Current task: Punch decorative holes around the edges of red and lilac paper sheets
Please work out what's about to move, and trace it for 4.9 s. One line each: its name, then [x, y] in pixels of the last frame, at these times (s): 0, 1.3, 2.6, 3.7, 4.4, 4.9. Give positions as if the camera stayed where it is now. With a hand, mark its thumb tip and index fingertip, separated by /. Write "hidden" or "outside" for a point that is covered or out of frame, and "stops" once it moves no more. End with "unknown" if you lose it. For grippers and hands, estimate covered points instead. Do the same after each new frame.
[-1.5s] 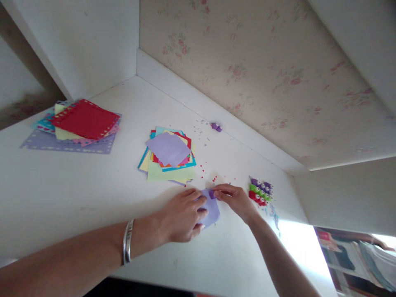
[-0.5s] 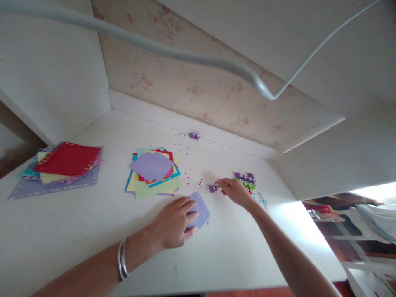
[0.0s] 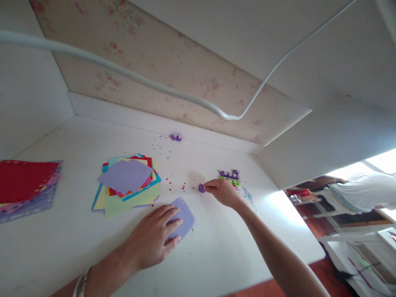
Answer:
lilac paper sheet: [181, 219] [179, 217] [173, 211] stops
purple craft punch: [202, 188] [230, 171] stops
purple craft punch: [179, 138] [179, 138] [189, 193] [187, 196] stops
left hand: [178, 237]/[183, 222] [173, 229]/[180, 218] [170, 209]/[170, 191] [167, 204]/[168, 190] stops
right hand: [208, 186]/[203, 188] [191, 149]/[188, 142] [194, 197]/[191, 190] [192, 201]/[187, 194] stops

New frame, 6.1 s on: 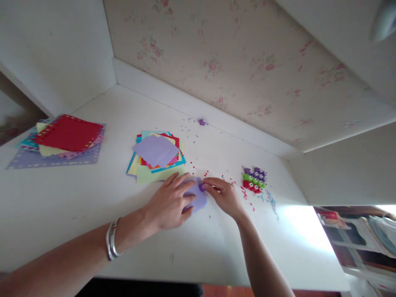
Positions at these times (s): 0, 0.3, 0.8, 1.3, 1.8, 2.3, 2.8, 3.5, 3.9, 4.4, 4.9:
lilac paper sheet: [195, 196] [197, 199] [198, 201] [198, 200] [198, 201] [199, 203] [201, 202] [202, 200] [202, 200] [200, 199] [193, 197]
purple craft punch: [202, 186] [201, 187] [201, 188] [201, 187] [201, 188] [204, 187] [220, 180] [259, 167] [254, 167] stops
purple craft punch: [202, 122] [202, 122] [202, 122] [202, 122] [202, 122] [202, 122] [202, 122] [202, 122] [202, 122] [202, 121] [209, 146]
left hand: [194, 207]/[198, 200] [196, 216]/[200, 202] [197, 217]/[200, 203] [197, 218]/[199, 203] [197, 219]/[200, 203] [197, 219]/[202, 205] [199, 217]/[203, 203] [196, 215]/[203, 202] [196, 216]/[203, 203] [196, 208]/[202, 197] [186, 197]/[194, 182]
right hand: [207, 186]/[202, 182] [206, 185]/[202, 183] [204, 186]/[201, 184] [204, 186]/[200, 185] [202, 187]/[200, 189] [208, 186]/[203, 185] [223, 179]/[219, 179] [264, 167]/[258, 166] [259, 161]/[253, 158] [211, 128]/[204, 118] [213, 146]/[209, 147]

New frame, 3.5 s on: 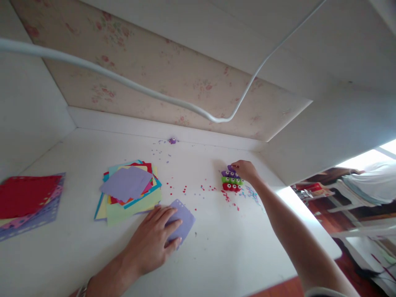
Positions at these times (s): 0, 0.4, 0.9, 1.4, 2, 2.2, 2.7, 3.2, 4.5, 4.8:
lilac paper sheet: [181, 220] [181, 220] [177, 219] [171, 219] stops
purple craft punch: [172, 140] [172, 140] [172, 141] [183, 162] [188, 197] [188, 199] [187, 201] stops
left hand: [177, 238]/[182, 222] [178, 239]/[183, 222] [174, 231]/[180, 217] [165, 222]/[170, 204] [167, 211]/[167, 194] [167, 207]/[171, 202] stops
right hand: [234, 166]/[231, 167] [229, 163]/[225, 161] [180, 146]/[171, 138] [185, 162]/[182, 163] [192, 202]/[189, 192] [192, 203]/[189, 195] [191, 206]/[186, 199] stops

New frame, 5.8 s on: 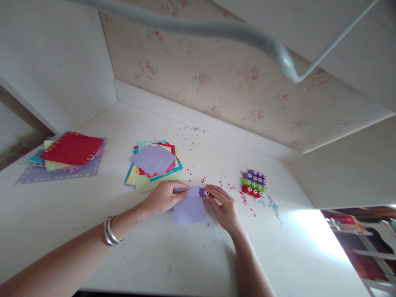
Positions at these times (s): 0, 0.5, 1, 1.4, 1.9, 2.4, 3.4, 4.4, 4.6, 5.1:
lilac paper sheet: [189, 205] [189, 206] [190, 208] [191, 206] [192, 207] [192, 206] [192, 207] [193, 208] [194, 208] [198, 203]
purple craft punch: [204, 192] [201, 197] [200, 199] [200, 199] [199, 200] [199, 200] [199, 201] [215, 198] [217, 198] [247, 173]
left hand: [188, 194]/[191, 191] [188, 193]/[193, 191] [191, 207]/[193, 202] [191, 219]/[193, 209] [192, 222]/[192, 211] [191, 222]/[192, 211] [192, 223]/[192, 212] [193, 226]/[196, 213] [194, 224]/[197, 212] [194, 218]/[198, 204]
right hand: [209, 197]/[204, 190] [206, 202]/[200, 196] [207, 195]/[204, 192] [203, 198]/[200, 197] [203, 199]/[199, 198] [202, 199]/[199, 198] [201, 199]/[199, 199] [219, 195]/[215, 194] [221, 195]/[217, 196] [252, 174]/[248, 173]

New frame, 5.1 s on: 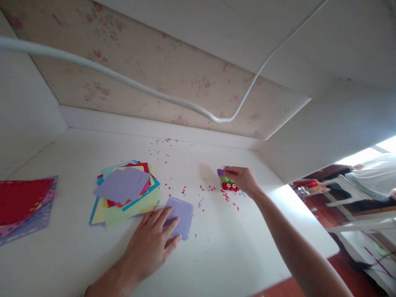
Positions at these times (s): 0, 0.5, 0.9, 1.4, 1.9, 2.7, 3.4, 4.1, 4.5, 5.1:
bunch of purple and green craft punches: [228, 179] [228, 179] [228, 179] [228, 179] [228, 179] [228, 179] [228, 179] [228, 179] [228, 179] [235, 173]
red craft punch: [225, 186] [225, 186] [225, 186] [225, 186] [225, 186] [225, 186] [225, 186] [225, 186] [225, 186] [234, 188]
red craft punch: [236, 189] [236, 189] [236, 189] [236, 189] [236, 189] [236, 189] [236, 189] [236, 189] [236, 189] [224, 180]
left hand: [177, 236]/[180, 219] [177, 236]/[180, 220] [176, 234]/[180, 220] [168, 225]/[174, 229] [167, 223]/[172, 230] [169, 222]/[176, 224] [169, 220]/[176, 222] [189, 198]/[192, 191] [225, 166]/[222, 162] [228, 163]/[227, 161]
right hand: [225, 173]/[222, 172] [227, 165]/[224, 165] [217, 172]/[214, 171] [192, 193]/[189, 195] [191, 195]/[187, 197] [189, 198]/[185, 201] [197, 189]/[193, 191] [259, 176]/[256, 173] [251, 167]/[245, 165] [243, 167]/[234, 165]

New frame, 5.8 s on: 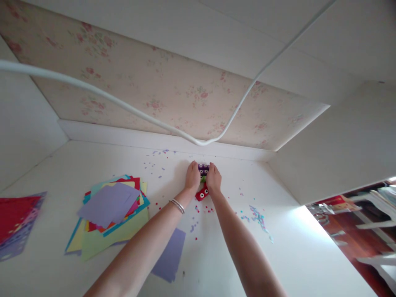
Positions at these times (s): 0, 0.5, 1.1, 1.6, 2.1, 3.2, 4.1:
lilac paper sheet: [168, 253] [168, 253] [168, 253] [168, 253] [168, 253] [168, 253] [150, 275]
bunch of purple and green craft punches: [204, 172] [183, 158] stops
red craft punch: [200, 196] [190, 194] [190, 194] [183, 185] [175, 175] [177, 168] [176, 172]
red craft punch: [205, 192] [187, 185] [187, 185] [185, 185] [190, 171] stops
red craft punch: [207, 186] [186, 171] stops
left hand: [195, 163]/[199, 162] [174, 149]/[177, 149] [184, 174]/[184, 172] [197, 201]/[194, 198] [170, 178]/[178, 173] [178, 169]/[181, 164] outside/[163, 283]
right hand: [213, 164]/[207, 165] [194, 150]/[188, 153] [196, 165]/[194, 164] [191, 187]/[183, 185] [196, 169]/[194, 167] [200, 171]/[198, 167] [186, 205]/[184, 198]

